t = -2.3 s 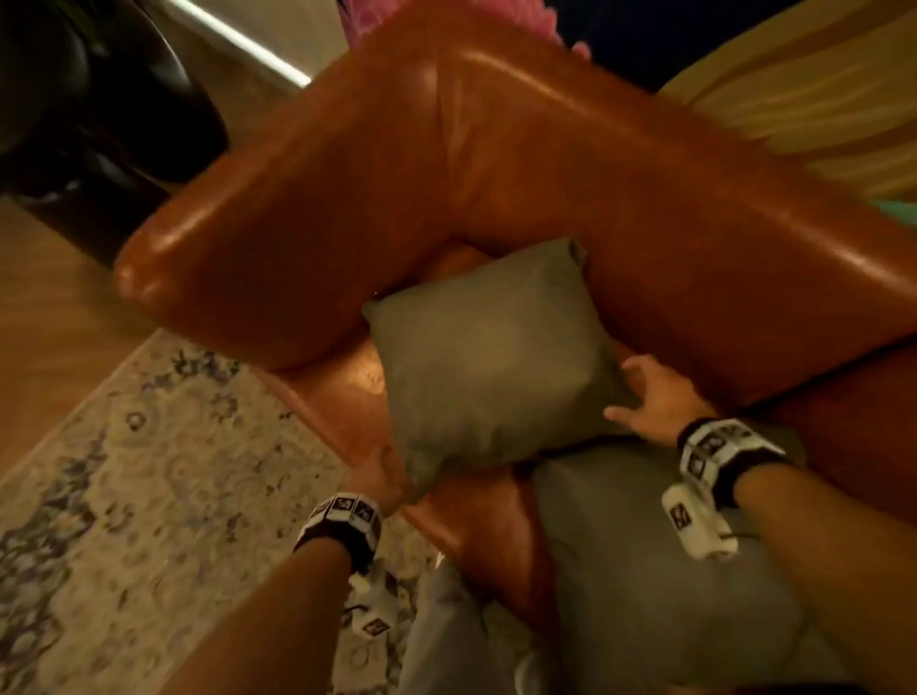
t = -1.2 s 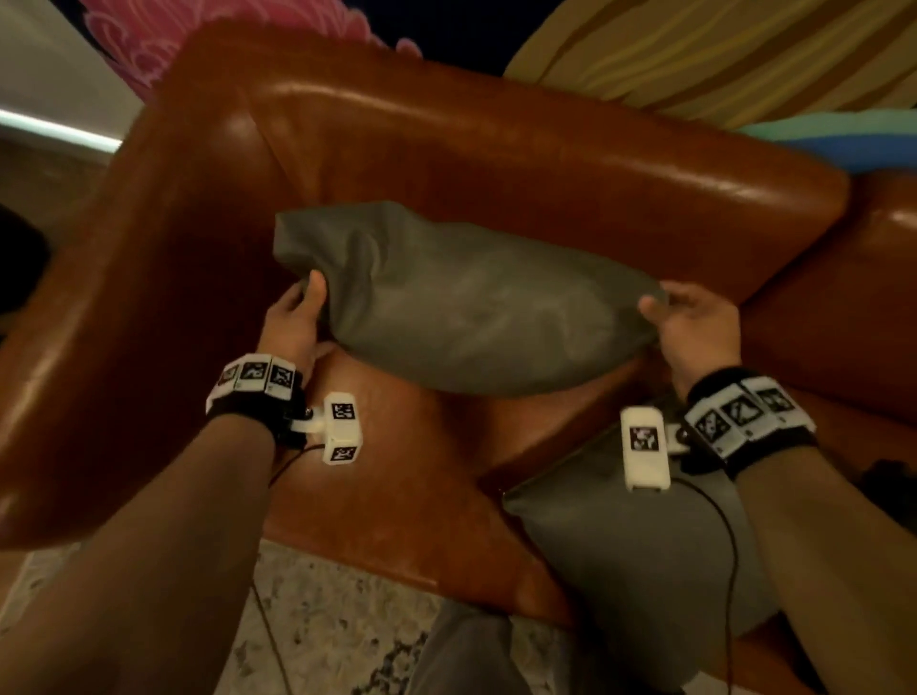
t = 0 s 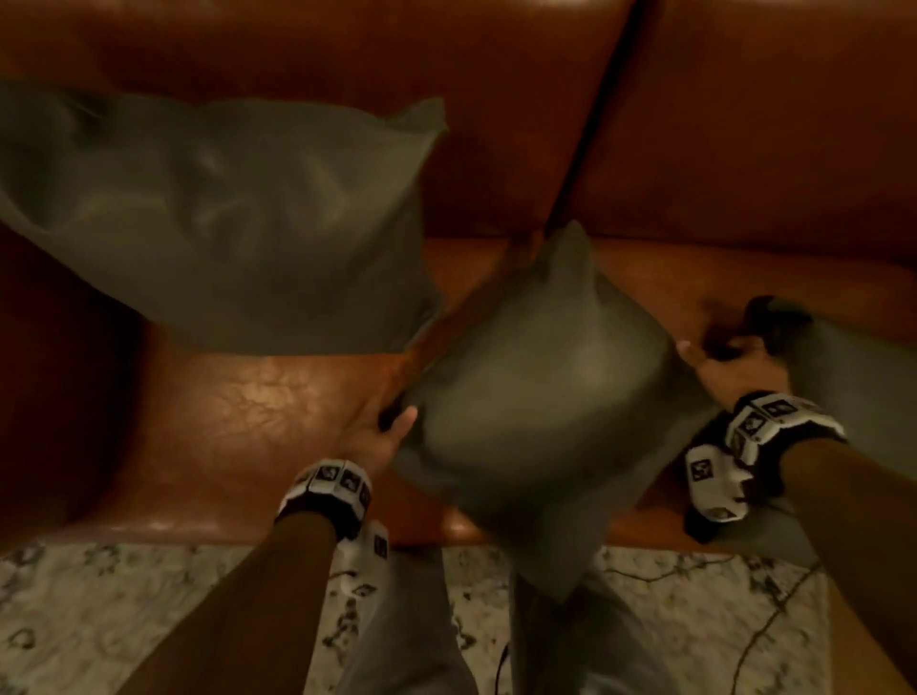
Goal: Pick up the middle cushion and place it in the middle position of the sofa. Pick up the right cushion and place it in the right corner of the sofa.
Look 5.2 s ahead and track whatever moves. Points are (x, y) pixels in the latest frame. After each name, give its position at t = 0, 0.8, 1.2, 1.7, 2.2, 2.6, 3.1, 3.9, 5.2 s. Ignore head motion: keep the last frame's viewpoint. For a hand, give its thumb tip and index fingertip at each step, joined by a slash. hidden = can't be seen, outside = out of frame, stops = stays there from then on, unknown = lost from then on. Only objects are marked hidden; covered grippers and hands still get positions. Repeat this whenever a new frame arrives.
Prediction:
grey-green square cushion: (552, 408) (586, 399) (575, 442) (615, 297) (601, 225) (592, 213) stops
grey-green square cushion: (853, 401) (853, 401) (853, 401) (853, 401) (853, 401) (853, 401) outside outside outside
left hand: (416, 400)/(393, 384) (544, 325)/(508, 279) (460, 417)/(440, 426) (508, 240)/(456, 242) (515, 174)/(468, 171) (475, 259)/(466, 255) (854, 363)/(840, 321) (910, 372)/(887, 314) outside/(875, 146)
right hand: (672, 339)/(723, 346) (671, 475)/(656, 491) (716, 405)/(726, 419) (794, 243)/(846, 222) (775, 195)/(840, 166) (807, 299)/(837, 278) outside outside outside

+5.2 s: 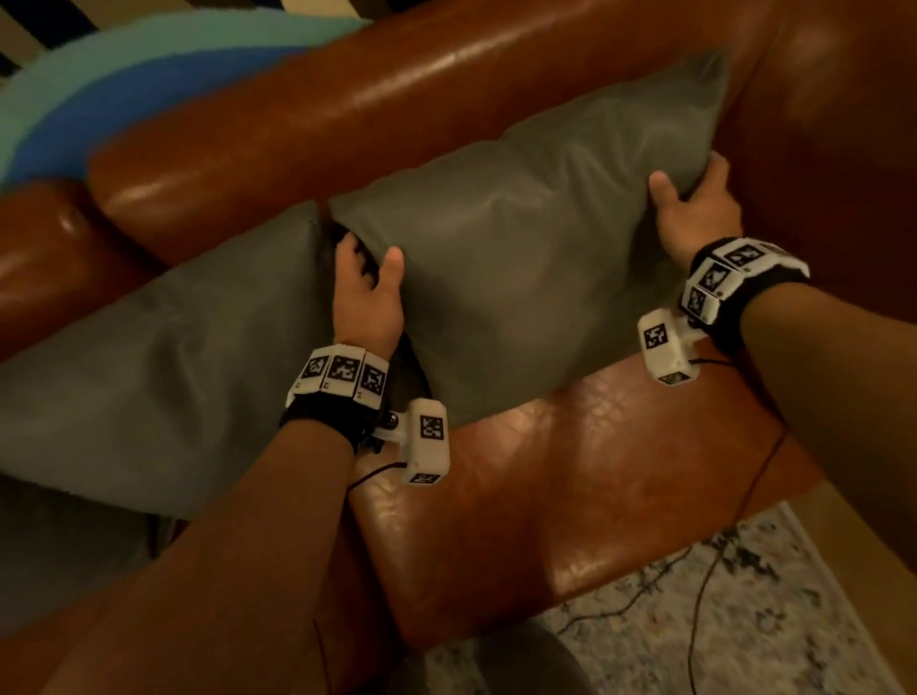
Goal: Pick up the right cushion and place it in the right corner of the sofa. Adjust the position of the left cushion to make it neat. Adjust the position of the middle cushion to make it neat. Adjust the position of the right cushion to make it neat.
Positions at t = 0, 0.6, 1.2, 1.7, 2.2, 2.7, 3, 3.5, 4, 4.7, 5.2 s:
grey-green square cushion: (64, 547) (64, 547) outside outside outside outside outside outside outside hidden hidden
grey-green square cushion: (179, 373) (179, 373) (179, 373) (179, 373) (179, 373) (179, 373) (217, 385) (193, 393) (188, 405) stops
grey-green square cushion: (530, 244) (418, 301) (418, 301) (418, 301) (418, 301) (418, 301) (418, 301) (418, 301) (418, 301) (546, 243) (627, 172)
left hand: (395, 252)/(359, 231) (220, 566)/(224, 561) outside outside outside (7, 502)/outside outside/(6, 436) outside (14, 560)/(73, 545) (401, 251)/(391, 270) (493, 211)/(452, 209)
right hand: (655, 173)/(696, 154) (419, 557)/(404, 554) outside outside outside (255, 341)/(357, 336) (223, 344)/(283, 299) (208, 363)/(288, 313) (330, 382)/(352, 378) (665, 164)/(708, 163) (749, 114)/(766, 109)

